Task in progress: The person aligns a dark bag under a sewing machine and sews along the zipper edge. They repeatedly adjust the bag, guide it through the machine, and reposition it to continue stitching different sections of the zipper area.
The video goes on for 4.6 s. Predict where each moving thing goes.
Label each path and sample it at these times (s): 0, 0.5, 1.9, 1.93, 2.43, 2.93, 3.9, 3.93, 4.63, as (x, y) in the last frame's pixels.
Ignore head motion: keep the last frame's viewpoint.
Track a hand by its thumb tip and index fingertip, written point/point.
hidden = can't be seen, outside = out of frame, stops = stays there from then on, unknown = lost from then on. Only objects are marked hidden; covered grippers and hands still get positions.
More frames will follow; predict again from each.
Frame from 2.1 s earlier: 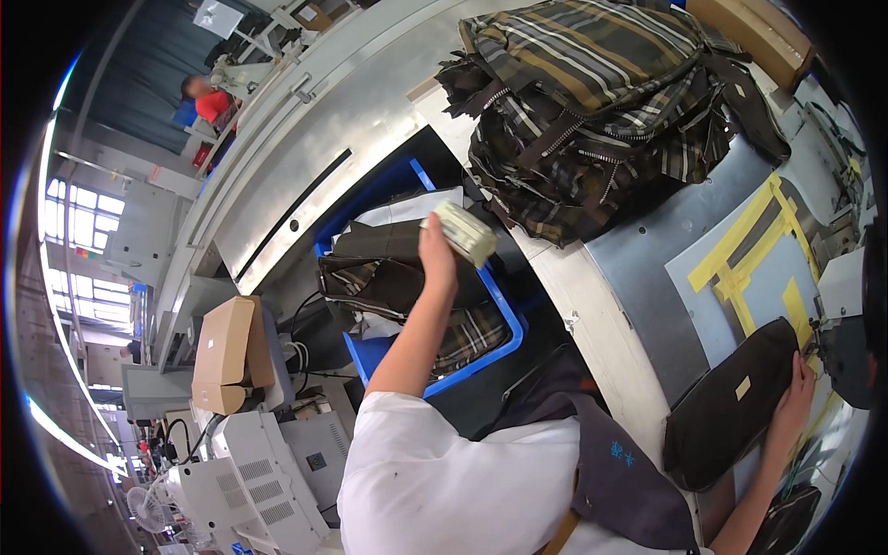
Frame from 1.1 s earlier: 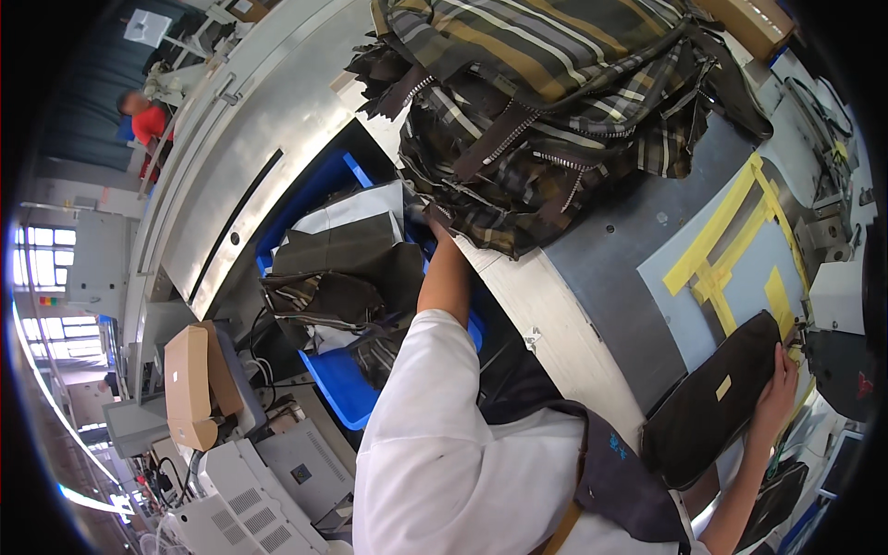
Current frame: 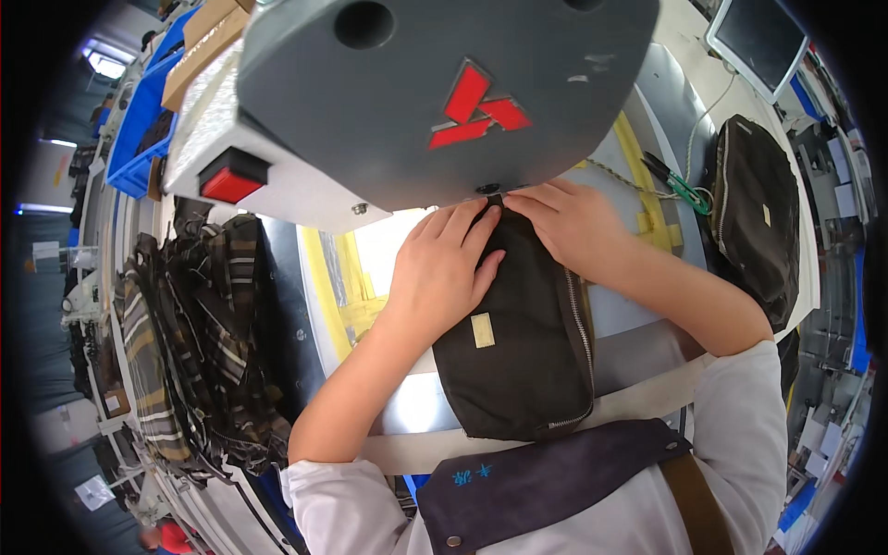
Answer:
left hand: (493, 253)/(493, 212) (490, 259)/(494, 209) (507, 253)/(501, 204) (510, 252)/(504, 205) (512, 247)/(502, 202) (493, 258)/(489, 207) (488, 257)/(488, 205) (488, 256)/(488, 204) (483, 241)/(478, 195)
right hand: (539, 225)/(513, 197) (540, 218)/(521, 198) (545, 211)/(523, 192) (548, 208)/(525, 191) (550, 204)/(523, 183) (539, 230)/(516, 200) (539, 232)/(515, 201) (539, 231)/(515, 200) (538, 216)/(515, 190)

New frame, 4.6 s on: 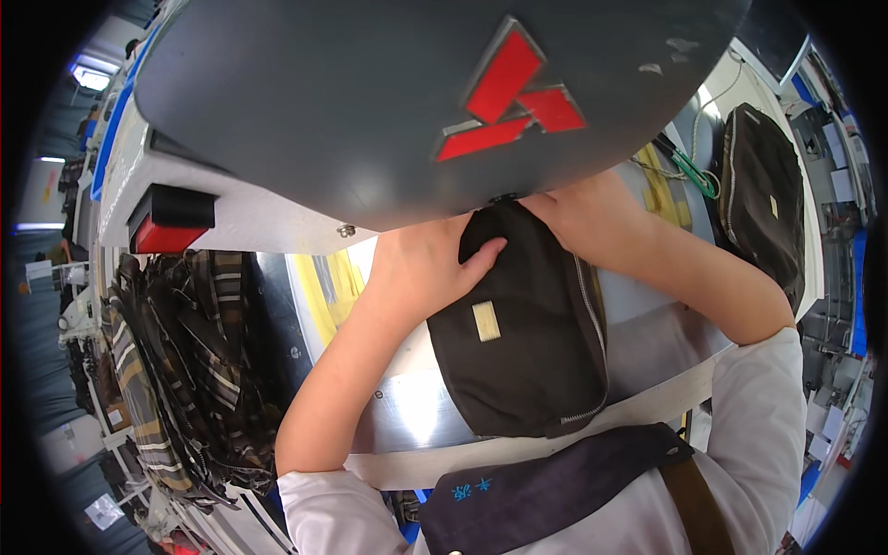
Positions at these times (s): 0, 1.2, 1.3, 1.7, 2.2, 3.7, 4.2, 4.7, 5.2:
dark zippered bag with yellow sticker: (518, 321) (528, 331) (528, 332) (528, 331) (522, 322) (520, 389) (526, 384) (523, 388) (528, 396)
green thread snips: (685, 166) (685, 166) (685, 166) (685, 166) (685, 166) (666, 157) (563, 245) (541, 232) (612, 194)
left hand: (489, 244)/(482, 194) (501, 263)/(496, 211) (499, 263)/(494, 211) (499, 260)/(496, 209) (493, 241)/(485, 196) (501, 323)/(502, 302) (499, 328)/(499, 295) (500, 327)/(499, 309) (506, 328)/(503, 328)
right hand: (548, 216)/(523, 187) (556, 235)/(531, 203) (556, 235)/(530, 203) (554, 233)/(530, 202) (550, 219)/(527, 189) (675, 170)/(677, 156) (569, 257)/(577, 232) (545, 242)/(559, 220) (530, 323)/(527, 311)

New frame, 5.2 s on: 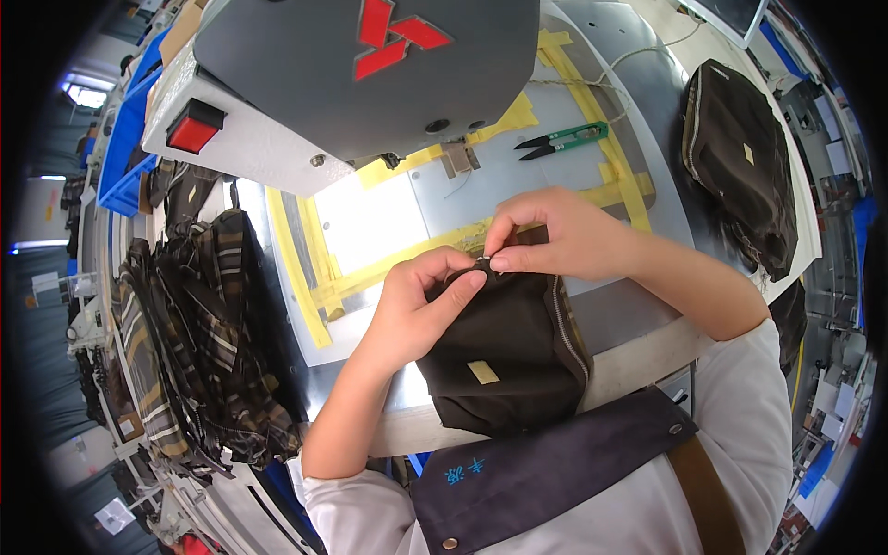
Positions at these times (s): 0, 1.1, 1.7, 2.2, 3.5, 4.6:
dark zippered bag with yellow sticker: (505, 344) (509, 350) (518, 347) (528, 342) (522, 345) (515, 345)
left hand: (477, 277)/(476, 279) (474, 278)/(465, 282) (472, 269)/(460, 276) (466, 271)/(463, 291) (461, 279)/(455, 274) (463, 284)/(450, 283)
right hand: (498, 269)/(495, 259) (507, 265)/(500, 245) (498, 293)/(494, 273) (508, 300)/(500, 275) (491, 284)/(489, 270) (489, 269)/(486, 254)

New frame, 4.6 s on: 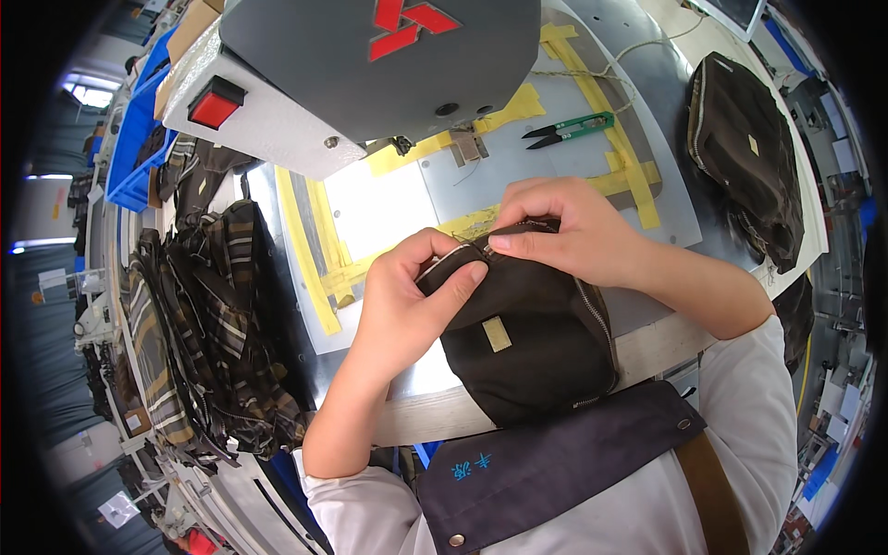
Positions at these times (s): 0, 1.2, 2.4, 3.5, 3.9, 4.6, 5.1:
dark zippered bag with yellow sticker: (526, 327) (498, 275) (529, 295) (526, 299) (530, 291) (538, 301) (532, 295)
left hand: (475, 266)/(462, 266) (442, 225)/(435, 205) (477, 211)/(474, 208) (465, 207)/(462, 203) (469, 211)/(460, 199) (478, 236)/(485, 221) (475, 230)/(469, 220)
right hand: (500, 251)/(497, 238) (521, 183)/(513, 174) (498, 197)/(493, 189) (514, 224)/(503, 219) (516, 218)/(510, 215) (500, 202)/(503, 197) (515, 233)/(512, 225)

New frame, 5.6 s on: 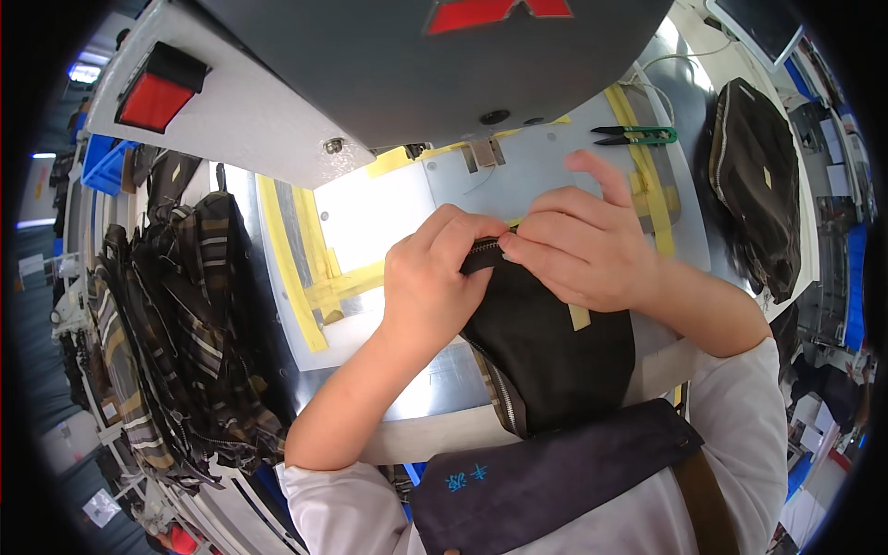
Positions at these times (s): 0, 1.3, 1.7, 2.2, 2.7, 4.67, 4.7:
dark zippered bag with yellow sticker: (549, 333) (534, 328) (536, 327) (545, 333) (530, 324) (533, 280) (533, 282)
left hand: (484, 245)/(488, 228) (497, 245)/(481, 241) (492, 248)/(484, 238) (490, 256)/(490, 245) (497, 249)/(472, 249) (443, 180)/(462, 167) (442, 183)/(464, 168)
right hand: (522, 251)/(519, 242) (511, 236)/(521, 222) (523, 246)/(525, 235) (531, 255)/(540, 261) (504, 226)/(511, 214) (494, 139)/(497, 133) (493, 139)/(496, 134)

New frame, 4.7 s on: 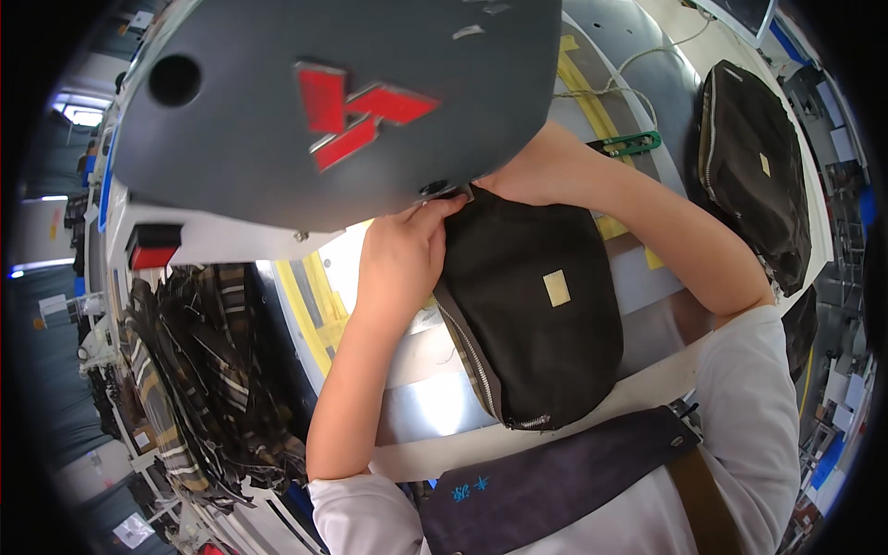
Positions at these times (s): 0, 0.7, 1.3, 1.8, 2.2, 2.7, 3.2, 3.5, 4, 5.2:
left hand: (431, 221)/(451, 204) (436, 230)/(457, 206) (483, 240)/(474, 197) (480, 247)/(470, 201) (470, 245)/(459, 201) (471, 248)/(462, 205) (470, 254)/(470, 212) (469, 249)/(461, 202) (476, 251)/(462, 205) (469, 236)/(455, 195)
right hand: (478, 170)/(482, 163) (480, 165)/(488, 156) (475, 168)/(478, 161) (506, 193)/(494, 179) (505, 198)/(494, 185) (505, 204)/(500, 192) (503, 213)/(489, 192) (504, 213)/(489, 191) (511, 202)/(498, 185) (514, 191)/(508, 179)

